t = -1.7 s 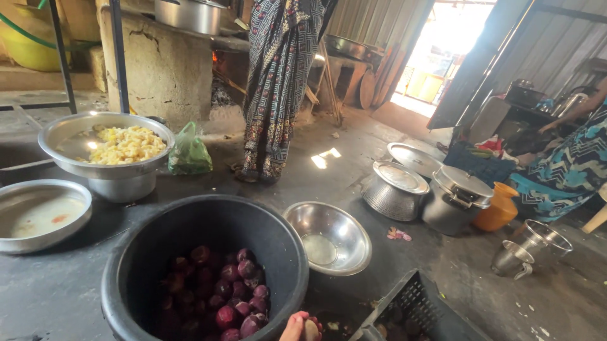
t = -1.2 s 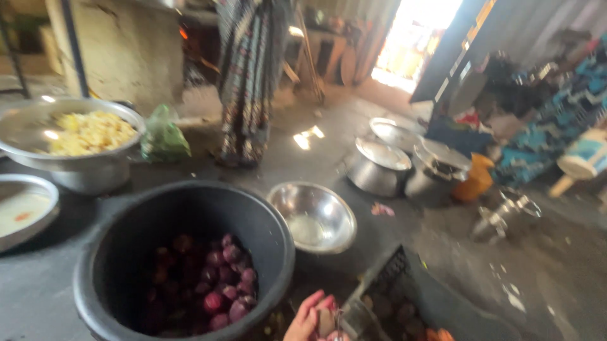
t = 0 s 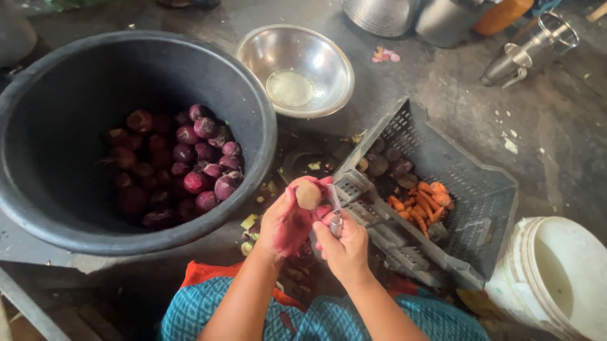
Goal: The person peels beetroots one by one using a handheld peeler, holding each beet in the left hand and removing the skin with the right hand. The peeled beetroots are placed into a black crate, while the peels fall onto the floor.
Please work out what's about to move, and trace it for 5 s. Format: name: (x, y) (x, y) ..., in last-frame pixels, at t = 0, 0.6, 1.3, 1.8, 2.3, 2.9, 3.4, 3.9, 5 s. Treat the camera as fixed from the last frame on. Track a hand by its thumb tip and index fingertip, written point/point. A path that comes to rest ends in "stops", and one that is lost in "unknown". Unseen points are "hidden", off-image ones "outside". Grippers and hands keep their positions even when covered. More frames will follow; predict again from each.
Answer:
metal handheld peeler: (334, 204) (289, 207) (288, 250) (279, 203) (284, 218) (307, 232) (278, 210) (317, 218) (293, 206)
small round beetroot: (307, 195) (278, 209) (264, 201) (274, 201) (279, 214) (270, 204) (271, 203) (281, 197) (279, 207)
left hand: (285, 191)/(310, 184) (269, 191)/(275, 194) (255, 184)/(269, 180) (246, 183)/(274, 188) (258, 191)/(276, 204) (250, 177)/(266, 186) (256, 186)/(269, 192) (265, 181)/(274, 182) (273, 194)/(267, 176)
right hand: (317, 221)/(322, 225) (291, 225)/(300, 231) (293, 266)/(304, 268) (283, 218)/(296, 224) (282, 239)/(291, 244) (307, 250)/(314, 255) (280, 230)/(293, 233) (321, 241)/(328, 244) (294, 223)/(298, 232)

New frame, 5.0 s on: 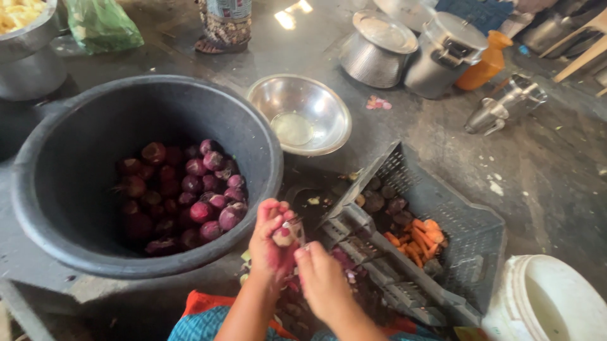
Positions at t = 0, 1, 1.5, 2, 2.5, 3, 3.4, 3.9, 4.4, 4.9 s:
metal handheld peeler: (297, 232) (287, 240) (301, 236) (282, 242) (283, 270) (293, 226) (281, 244) (308, 233) (279, 238) (294, 267)
small round beetroot: (284, 234) (276, 239) (291, 235) (279, 237) (270, 234) (281, 224) (265, 229) (281, 223) (271, 234) (276, 233)
left hand: (278, 221)/(273, 205) (269, 227)/(278, 225) (282, 220)/(297, 222) (267, 224)/(275, 228) (263, 215)/(270, 221) (264, 208)/(280, 213) (242, 211)/(261, 222) (267, 216)/(275, 212) (259, 222)/(265, 226) (268, 219)/(274, 223)
right hand: (298, 248)/(301, 258) (290, 252)/(293, 256) (303, 253)/(309, 261) (285, 260)/(293, 267) (284, 286)/(292, 284) (297, 244)/(304, 250) (283, 260)/(292, 266) (310, 250)/(317, 257) (281, 255)/(290, 262) (296, 282)/(302, 284)

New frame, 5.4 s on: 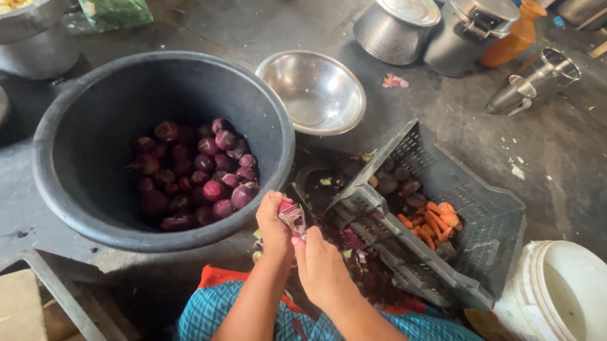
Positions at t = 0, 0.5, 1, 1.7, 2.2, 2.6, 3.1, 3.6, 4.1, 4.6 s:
metal handheld peeler: (295, 220) (353, 245) (404, 267) (431, 222) (444, 222) (422, 216) (344, 230) (308, 220) (297, 252) (308, 210)
small round beetroot: (288, 211) (312, 252) hidden hidden (243, 178) (231, 185) stops
greyish oval beetroot: (446, 251) (446, 251) (446, 251) (446, 251) (446, 251) (401, 253) (315, 223) (300, 220) (291, 216) (294, 213)
left hand: (277, 197)/(284, 206) (302, 209)/(346, 216) (349, 243)/(347, 237) (361, 249)/(351, 224) (303, 179)/(288, 152) (361, 221)/(382, 235) (303, 205)/(321, 210) (290, 203)/(299, 204) (277, 200)/(292, 199) (284, 196)/(292, 200)
right hand: (296, 240)/(306, 245) (323, 269)/(328, 269) (411, 288)/(420, 280) (435, 234)/(435, 228) (448, 239)/(455, 226) (411, 269)/(410, 227) (346, 256)/(343, 246) (308, 236)/(311, 250) (298, 268)/(301, 273) (310, 228)/(312, 241)

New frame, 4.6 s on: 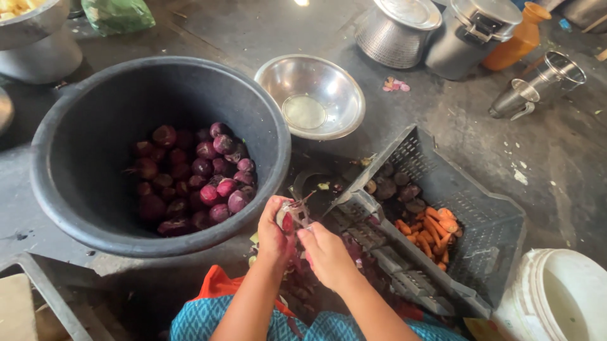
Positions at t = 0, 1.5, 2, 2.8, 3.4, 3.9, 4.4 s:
metal handheld peeler: (301, 214) (293, 235) (303, 257) (293, 256) (330, 246) (330, 239) (297, 217)
greyish oval beetroot: (287, 216) (287, 230) (284, 220) (283, 223) (307, 228) (291, 222) (279, 218)
left hand: (278, 199)/(285, 203) (277, 212)/(283, 216) (273, 202)/(284, 204) (269, 206)/(281, 208) (327, 235)/(322, 214) (285, 196)/(297, 202) (259, 195)/(282, 200)
right hand: (303, 232)/(304, 244) (293, 249)/(300, 256) (305, 274)/(307, 280) (288, 270)/(291, 273) (327, 262)/(341, 261) (330, 254)/(335, 259) (300, 237)/(304, 246)

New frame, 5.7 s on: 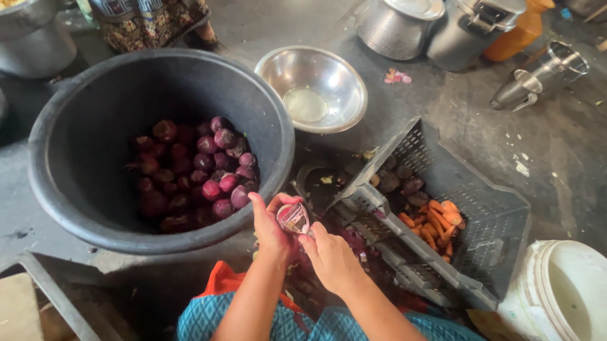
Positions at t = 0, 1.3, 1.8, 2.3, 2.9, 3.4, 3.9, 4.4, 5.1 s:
metal handheld peeler: (296, 220) (299, 217) (300, 230) (302, 241) (304, 217) (306, 241) (318, 211) (296, 240) (303, 219)
left hand: (247, 194)/(287, 202) (282, 201)/(287, 198) (280, 216)/(284, 213) (283, 207)/(289, 207) (282, 193)/(292, 195) (281, 191)/(289, 193) (287, 194)/(293, 196) (278, 199)/(282, 204) (272, 194)/(291, 205)
right hand: (303, 237)/(310, 235) (305, 228)/(307, 245) (299, 249)/(304, 257) (303, 261)/(307, 260) (304, 231)/(307, 241) (303, 259)/(302, 259) (319, 228)/(318, 243) (300, 253)/(304, 257) (306, 229)/(304, 243)

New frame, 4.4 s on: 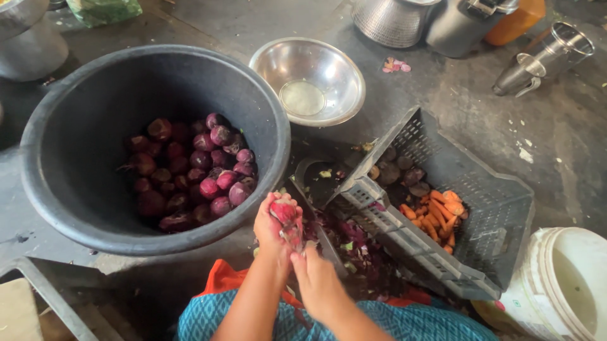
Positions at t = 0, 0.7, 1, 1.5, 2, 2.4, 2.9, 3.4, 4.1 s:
metal handheld peeler: (294, 237) (300, 215) (300, 226) (327, 219) (296, 220) (307, 253) (333, 191) (325, 214) (304, 211)
greyish oval beetroot: (284, 211) (288, 214) (286, 218) (295, 207) (282, 213) (288, 215) (296, 205) (287, 199) (295, 208)
left hand: (275, 195)/(279, 200) (268, 191)/(288, 201) (248, 200)/(285, 205) (283, 189)/(293, 189) (270, 199)/(276, 201) (268, 195)/(281, 200) (279, 189)/(292, 183) (274, 189)/(284, 183) (272, 188)/(289, 194)
right hand: (298, 250)/(302, 254) (303, 225)/(302, 239) (298, 244)/(300, 254) (330, 234)/(330, 252) (297, 236)/(302, 251) (320, 262)/(326, 277) (312, 216)/(320, 219) (309, 239)/(314, 239) (307, 228)/(315, 235)

